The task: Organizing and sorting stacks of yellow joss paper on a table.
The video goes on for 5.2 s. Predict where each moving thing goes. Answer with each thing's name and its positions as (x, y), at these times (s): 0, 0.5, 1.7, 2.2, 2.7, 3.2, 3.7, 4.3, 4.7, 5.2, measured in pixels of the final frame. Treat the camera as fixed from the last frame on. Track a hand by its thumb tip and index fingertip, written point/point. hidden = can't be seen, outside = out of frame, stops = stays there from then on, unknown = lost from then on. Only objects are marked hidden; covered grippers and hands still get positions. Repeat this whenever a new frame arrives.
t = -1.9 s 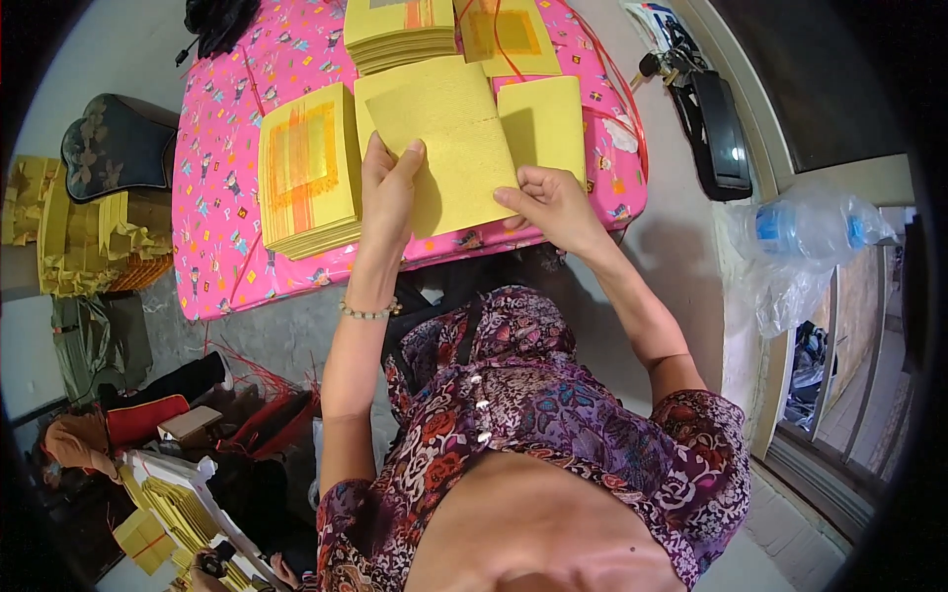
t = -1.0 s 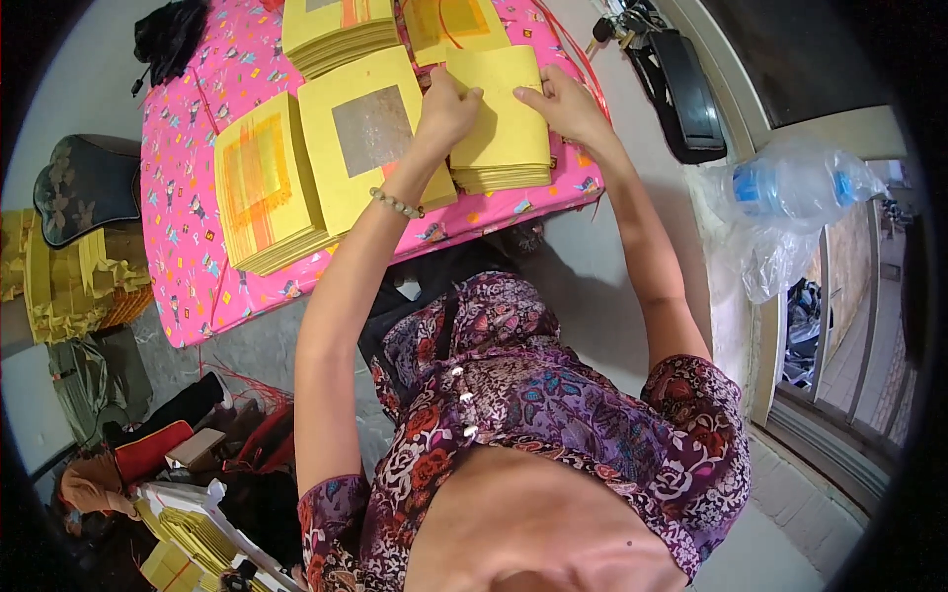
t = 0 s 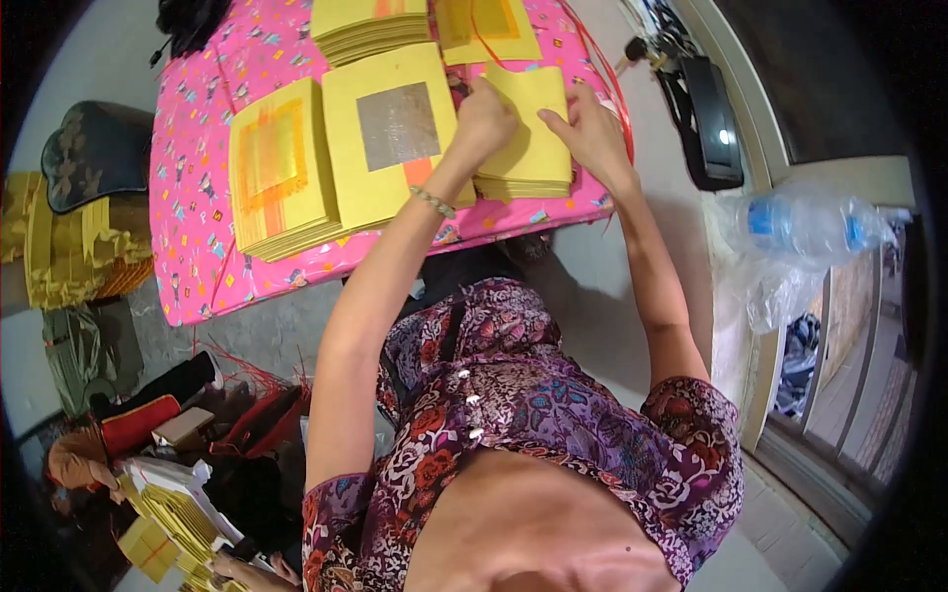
yellow joss paper bundle with gold foil: (277, 157) (277, 157) (277, 157) (277, 157) (287, 151) (289, 151) (291, 148) (294, 146) (286, 138) (252, 131)
left hand: (509, 109)/(483, 88) (529, 122)/(514, 70) (311, 232)/(251, 217) (308, 231)/(258, 215) (304, 234)/(273, 208) (302, 229)/(288, 214) (301, 225)/(289, 211) (305, 226)/(292, 210) (317, 212)/(290, 185) (240, 202)/(231, 188)
right hand: (546, 116)/(572, 95) (549, 130)/(557, 86) (309, 90)/(313, 68) (312, 92)/(314, 70) (350, 206)/(336, 174) (342, 194)/(352, 185) (338, 184)/(354, 178) (340, 181)/(353, 177) (328, 176)/(334, 170) (322, 91)/(325, 49)

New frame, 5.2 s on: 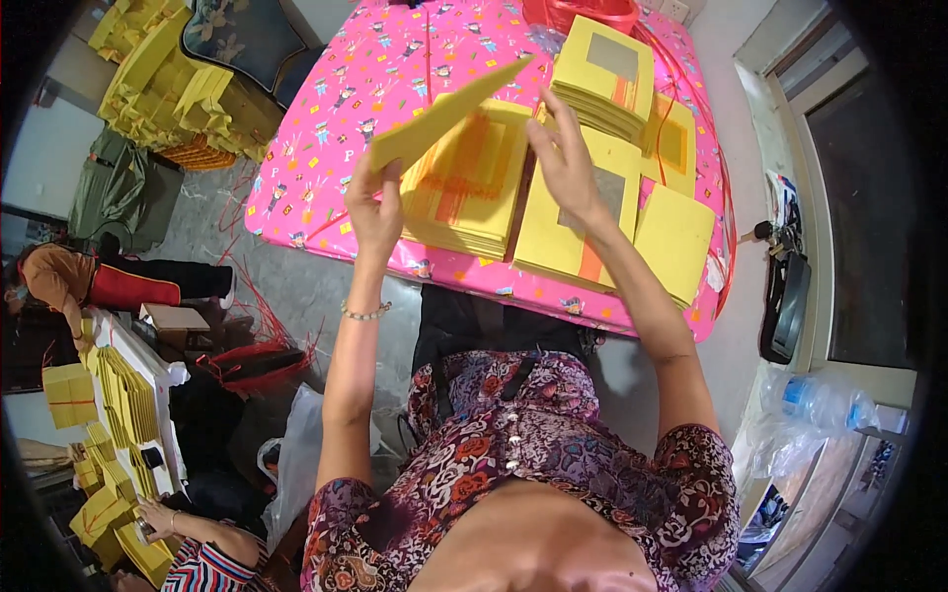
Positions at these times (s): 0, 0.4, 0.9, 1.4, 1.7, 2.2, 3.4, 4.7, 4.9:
yellow joss paper bundle with gold foil: (444, 115) (450, 137) (494, 182) (496, 167) (485, 160) (492, 167) (495, 175) (488, 198) (478, 189)
left hand: (396, 166)/(396, 150) (391, 178)/(391, 162) (462, 177)/(463, 145) (470, 174)/(450, 142) (467, 167)/(462, 138) (468, 154)/(478, 144) (476, 171)/(467, 139) (466, 178)/(459, 150) (457, 168)/(452, 141)
right hand: (529, 126)/(541, 91) (543, 110)/(527, 95) (499, 130)/(474, 128) (533, 139)/(501, 134) (494, 178)/(507, 131) (510, 165)/(502, 147) (507, 199)/(513, 141) (533, 147)/(522, 155) (515, 161)/(512, 170)

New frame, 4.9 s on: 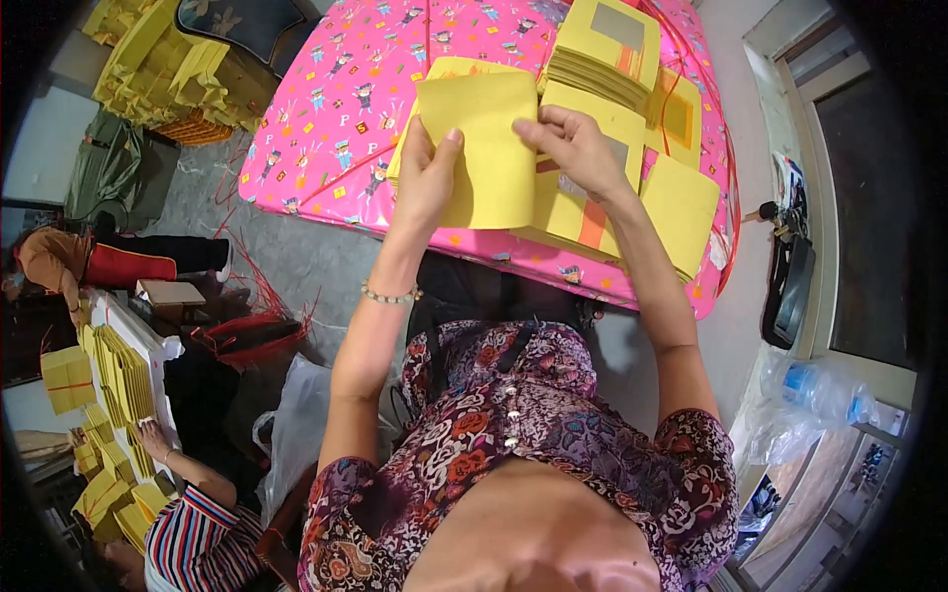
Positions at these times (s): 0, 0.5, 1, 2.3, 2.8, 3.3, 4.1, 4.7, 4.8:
yellow joss paper bundle with gold foil: (480, 151) (483, 150) (473, 144) (468, 182) (420, 201) (325, 186) (347, 170) (323, 174) (323, 174)
yellow joss paper bundle with gold foil: (467, 67) (467, 67) (467, 67) (467, 67) (467, 67) (467, 67) (455, 126) (459, 116) (462, 116)
left hand: (459, 129)/(453, 101) (455, 123)/(456, 112) (460, 126)/(454, 98) (439, 158)/(431, 131) (421, 179)/(413, 154) (304, 189)/(304, 176) (334, 173)/(321, 168) (430, 178)/(418, 146) (431, 177)/(425, 149)
right hand: (519, 123)/(516, 133) (505, 142)/(506, 152) (513, 147)/(509, 151) (509, 130)/(513, 147) (485, 173)/(496, 186) (492, 185)/(492, 156) (494, 192)/(502, 174) (495, 167)/(505, 164) (498, 167)/(505, 162)

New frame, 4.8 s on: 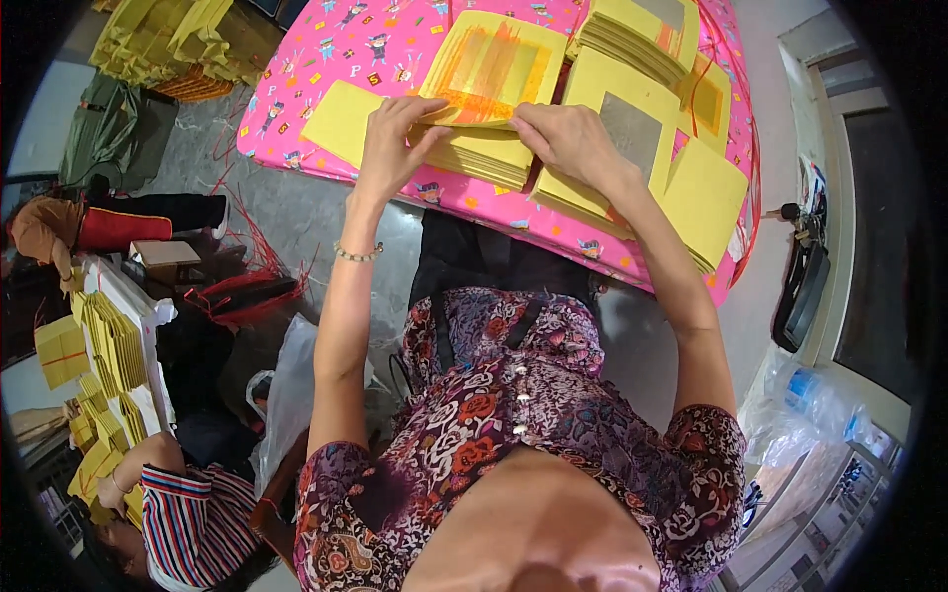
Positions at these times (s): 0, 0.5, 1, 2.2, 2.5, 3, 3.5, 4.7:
yellow joss paper bundle with gold foil: (493, 68) (492, 67) (492, 68) (444, 37) (454, 50) (495, 93) (551, 124) (520, 111)
left hand: (447, 133)/(442, 103) (443, 126)/(443, 112) (441, 126)/(443, 111) (372, 81)/(371, 71) (375, 93)/(377, 78) (422, 101)/(433, 72) (514, 121)/(514, 106) (493, 94)/(503, 67)
right hand: (521, 128)/(528, 124) (523, 119)/(530, 124) (523, 121)/(528, 120) (582, 37)/(578, 17) (566, 41)/(553, 33) (576, 34)/(550, 30) (517, 96)/(493, 67) (537, 111)/(536, 75)

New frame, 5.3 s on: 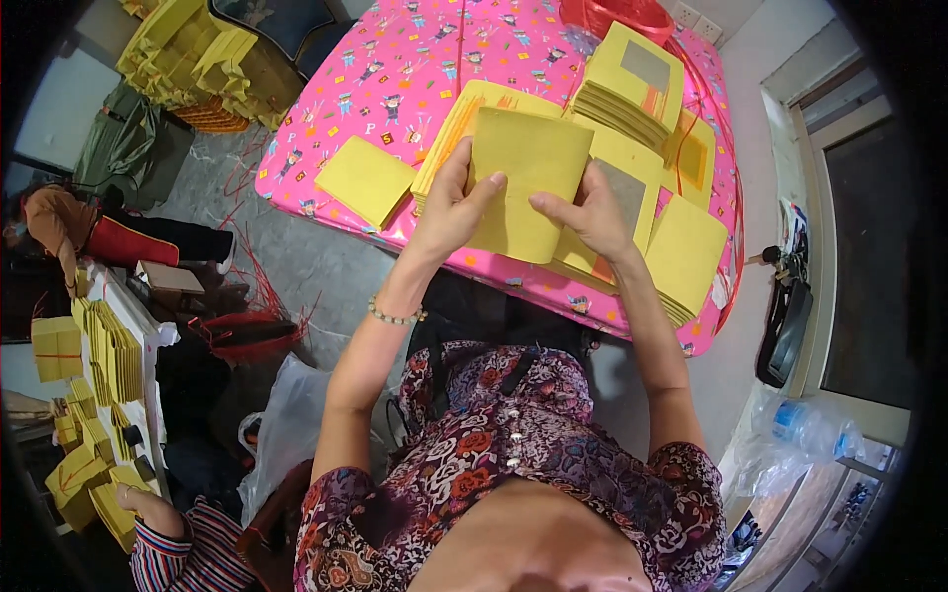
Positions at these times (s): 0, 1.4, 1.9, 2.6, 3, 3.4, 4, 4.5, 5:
yellow joss paper bundle with gold foil: (523, 184) (529, 191) (532, 194) (514, 212) (495, 205) (486, 199) (450, 193) (454, 238) (349, 173)
left hand: (503, 175)/(500, 135) (508, 168)/(513, 146) (515, 166)/(521, 154) (487, 187)/(488, 158) (466, 184)/(470, 157) (451, 181)/(455, 159) (420, 190)/(418, 167) (428, 224)/(428, 200) (328, 179)/(325, 167)
right hand: (535, 199)/(544, 151) (539, 189)/(540, 155) (542, 186)/(542, 163) (555, 166)/(539, 169) (524, 201)/(521, 209) (516, 217)/(519, 227) (508, 230)/(519, 230) (491, 202)/(493, 213) (516, 210)/(520, 182)

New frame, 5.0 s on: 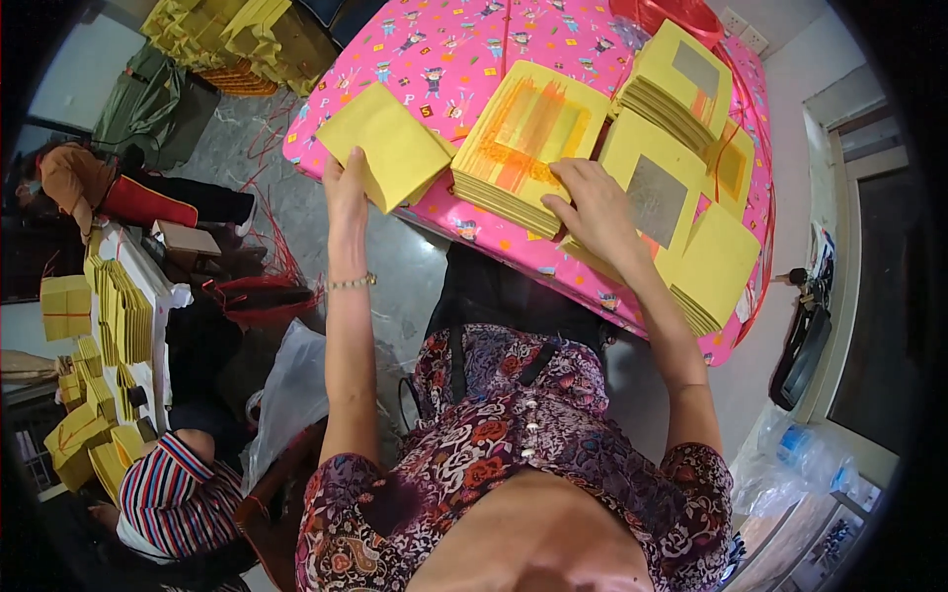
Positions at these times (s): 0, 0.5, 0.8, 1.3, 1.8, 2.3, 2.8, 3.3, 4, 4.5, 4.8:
yellow joss paper bundle with gold foil: (384, 144) (399, 148) (403, 150) (405, 148) (395, 146) stops
left hand: (360, 148)/(357, 136) (379, 147)/(374, 140) (385, 149)/(376, 145) (385, 152)/(349, 144) (486, 187)/(477, 151) stops
right hand: (554, 197)/(560, 170) (553, 204)/(558, 174) (552, 210)/(560, 175) (548, 210)/(557, 190) stops

